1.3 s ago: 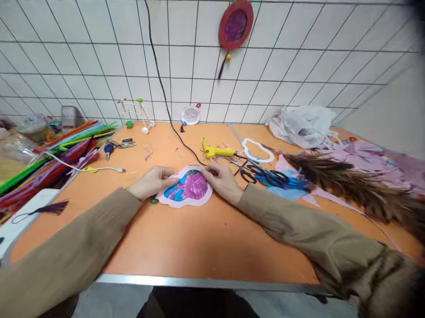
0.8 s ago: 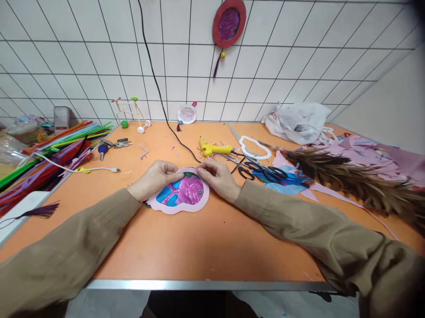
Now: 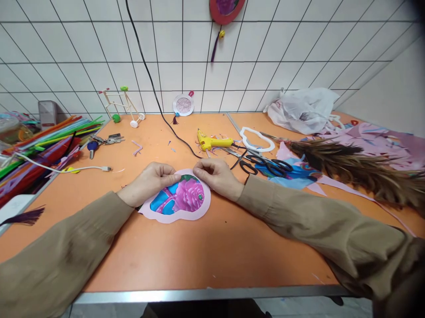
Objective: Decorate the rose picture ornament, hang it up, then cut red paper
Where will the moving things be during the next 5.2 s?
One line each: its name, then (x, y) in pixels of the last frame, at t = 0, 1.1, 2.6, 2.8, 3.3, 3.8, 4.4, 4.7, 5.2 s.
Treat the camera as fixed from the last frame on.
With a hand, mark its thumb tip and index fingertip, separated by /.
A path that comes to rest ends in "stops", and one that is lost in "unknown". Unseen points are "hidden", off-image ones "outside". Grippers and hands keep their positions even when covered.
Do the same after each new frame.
pink scalloped paper frame: (180, 215) (187, 208) (186, 211) (187, 211) (186, 214) (186, 215) (185, 216) (185, 217) (186, 220)
left hand: (184, 176)/(173, 187) (183, 168)/(177, 183) (184, 170)/(177, 186) (184, 170)/(181, 182) (185, 173)/(177, 190) (186, 176)/(175, 190) (186, 174)/(176, 189) (182, 168)/(173, 189) (180, 168)/(166, 188)
right hand: (193, 170)/(197, 178) (193, 170)/(195, 175) (193, 175)/(193, 175) (193, 173)/(196, 175) (194, 171)/(195, 176) (192, 173)/(196, 176) (190, 172)/(194, 175) (190, 172)/(190, 170) (192, 171)/(191, 172)

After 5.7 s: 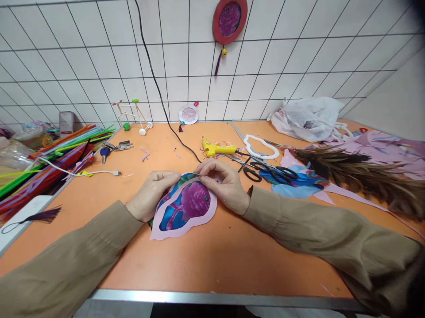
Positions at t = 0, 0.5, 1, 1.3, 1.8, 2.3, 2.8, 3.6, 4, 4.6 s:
rose picture ornament with tassel: (187, 201) (186, 201) (185, 201) (185, 201) (186, 201) (187, 202) (189, 203) (189, 205) (186, 204) (172, 187)
pink scalloped paper frame: (190, 222) (190, 222) (188, 221) (188, 221) (188, 221) (190, 221) (191, 223) (191, 223) (189, 223) (177, 206)
left hand: (187, 173)/(167, 192) (189, 174)/(178, 194) (187, 171)/(172, 193) (179, 164)/(174, 192) (191, 179)/(181, 193) (191, 182)/(185, 195) (194, 187)/(184, 198) (193, 185)/(190, 181) (191, 181)/(183, 192) (169, 162)/(165, 177)
right hand: (199, 176)/(204, 181) (198, 178)/(201, 177) (198, 178)/(204, 180) (198, 177)/(203, 178) (197, 178)/(201, 178) (196, 178)/(202, 177) (196, 178)/(201, 175) (197, 178)/(198, 175) (202, 173)/(200, 171) (222, 135)/(219, 134)

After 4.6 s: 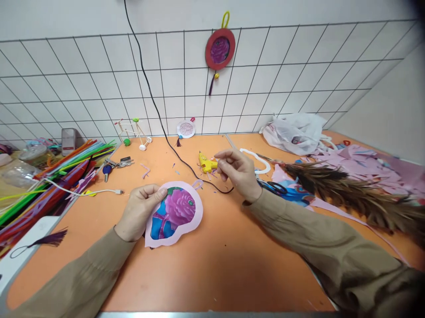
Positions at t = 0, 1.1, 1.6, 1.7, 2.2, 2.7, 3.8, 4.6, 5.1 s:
rose picture ornament with tassel: (173, 212) (185, 162) (185, 163) (185, 163) (185, 161) (186, 161) (185, 162) (187, 159) (185, 158)
pink scalloped paper frame: (178, 231) (187, 173) (186, 174) (187, 173) (188, 170) (185, 174) (185, 172) (186, 174) (186, 170)
left hand: (170, 189)/(166, 201) (183, 151)/(184, 157) (183, 154)/(184, 155) (183, 152)/(184, 158) (184, 150)/(183, 161) (185, 149)/(182, 161) (185, 156)/(183, 160) (180, 154)/(181, 146) (180, 160)/(182, 149)
right hand: (216, 161)/(214, 159) (189, 147)/(190, 154) (189, 150)/(187, 156) (188, 150)/(188, 157) (189, 150)/(187, 148) (190, 150)/(185, 152) (190, 153)/(188, 158) stops

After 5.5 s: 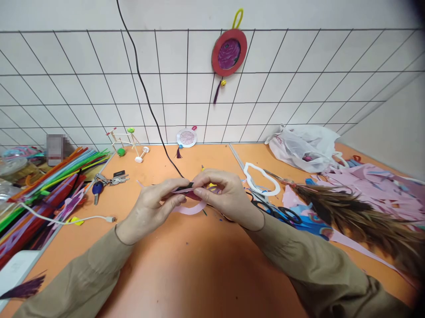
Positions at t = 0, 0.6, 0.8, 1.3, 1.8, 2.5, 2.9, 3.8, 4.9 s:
rose picture ornament with tassel: (190, 194) (191, 198) (192, 198) (191, 197) (192, 198) (188, 195) (186, 190) (189, 189) (227, 199)
pink scalloped paper frame: (191, 210) (194, 213) (196, 211) (193, 208) (192, 211) (188, 211) (187, 205) (190, 210) (226, 256)
left hand: (182, 196)/(190, 185) (185, 193)/(186, 174) (186, 187)/(187, 180) (184, 185)/(176, 187) (188, 190)/(180, 195) (182, 185)/(176, 191) (175, 181)/(169, 187) (173, 181)/(169, 187) (218, 300)/(234, 272)
right hand: (195, 189)/(194, 194) (196, 188)/(194, 195) (195, 187)/(193, 194) (196, 186)/(194, 191) (196, 185)/(194, 188) (196, 189)/(191, 175) (198, 182)/(194, 170) (200, 179)/(203, 181) (251, 179)/(252, 178)

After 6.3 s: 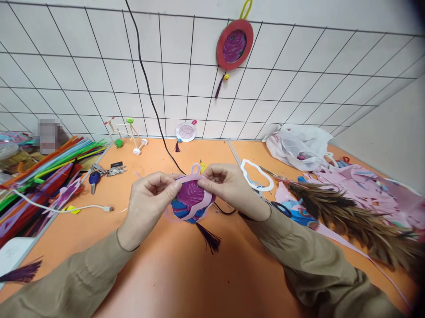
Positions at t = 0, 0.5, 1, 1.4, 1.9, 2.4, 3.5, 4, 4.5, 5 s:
rose picture ornament with tassel: (191, 198) (189, 195) (187, 194) (163, 184) (173, 197) (183, 210) (188, 204) (189, 207) (190, 205) (181, 193)
pink scalloped paper frame: (195, 209) (194, 209) (193, 209) (212, 271) (185, 232) (185, 241) stops
yellow hot glue gun: (203, 168) (203, 168) (203, 168) (203, 168) (203, 168) (213, 176) (240, 145) (208, 164) (206, 164) (201, 178)
left hand: (185, 182)/(180, 191) (172, 171)/(173, 189) (178, 180)/(179, 188) (155, 161)/(155, 169) unknown
right hand: (195, 183)/(202, 186) (197, 179)/(200, 178) (204, 175)/(205, 178) (211, 256)/(216, 254) (187, 203)/(185, 205) (222, 178)/(216, 174) (229, 149)/(231, 150) (197, 182)/(203, 175) (199, 177)/(201, 173) (205, 191)/(211, 193)

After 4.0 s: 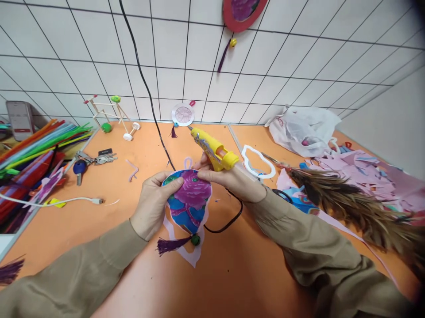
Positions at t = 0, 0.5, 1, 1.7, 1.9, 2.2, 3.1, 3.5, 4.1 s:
rose picture ornament with tassel: (187, 200) (188, 198) (177, 185) stops
yellow hot glue gun: (214, 151) (215, 151) (217, 173) (209, 184) (211, 183) (212, 182) (210, 188) (215, 185) (216, 185)
left hand: (189, 178)/(185, 178) (186, 173)/(190, 180) (172, 165)/(180, 169) (173, 166)/(180, 173) (172, 166)/(180, 174) (171, 165)/(179, 170) (177, 170)/(184, 173) (177, 171)/(183, 172) (175, 170)/(180, 170)
right hand: (196, 172)/(202, 163) (198, 165)/(200, 161) (205, 182)/(212, 184) (200, 191)/(215, 194) (203, 189)/(216, 193) (205, 187)/(218, 193) (206, 194)/(214, 199) (210, 190)/(218, 195) (213, 188)/(221, 195)

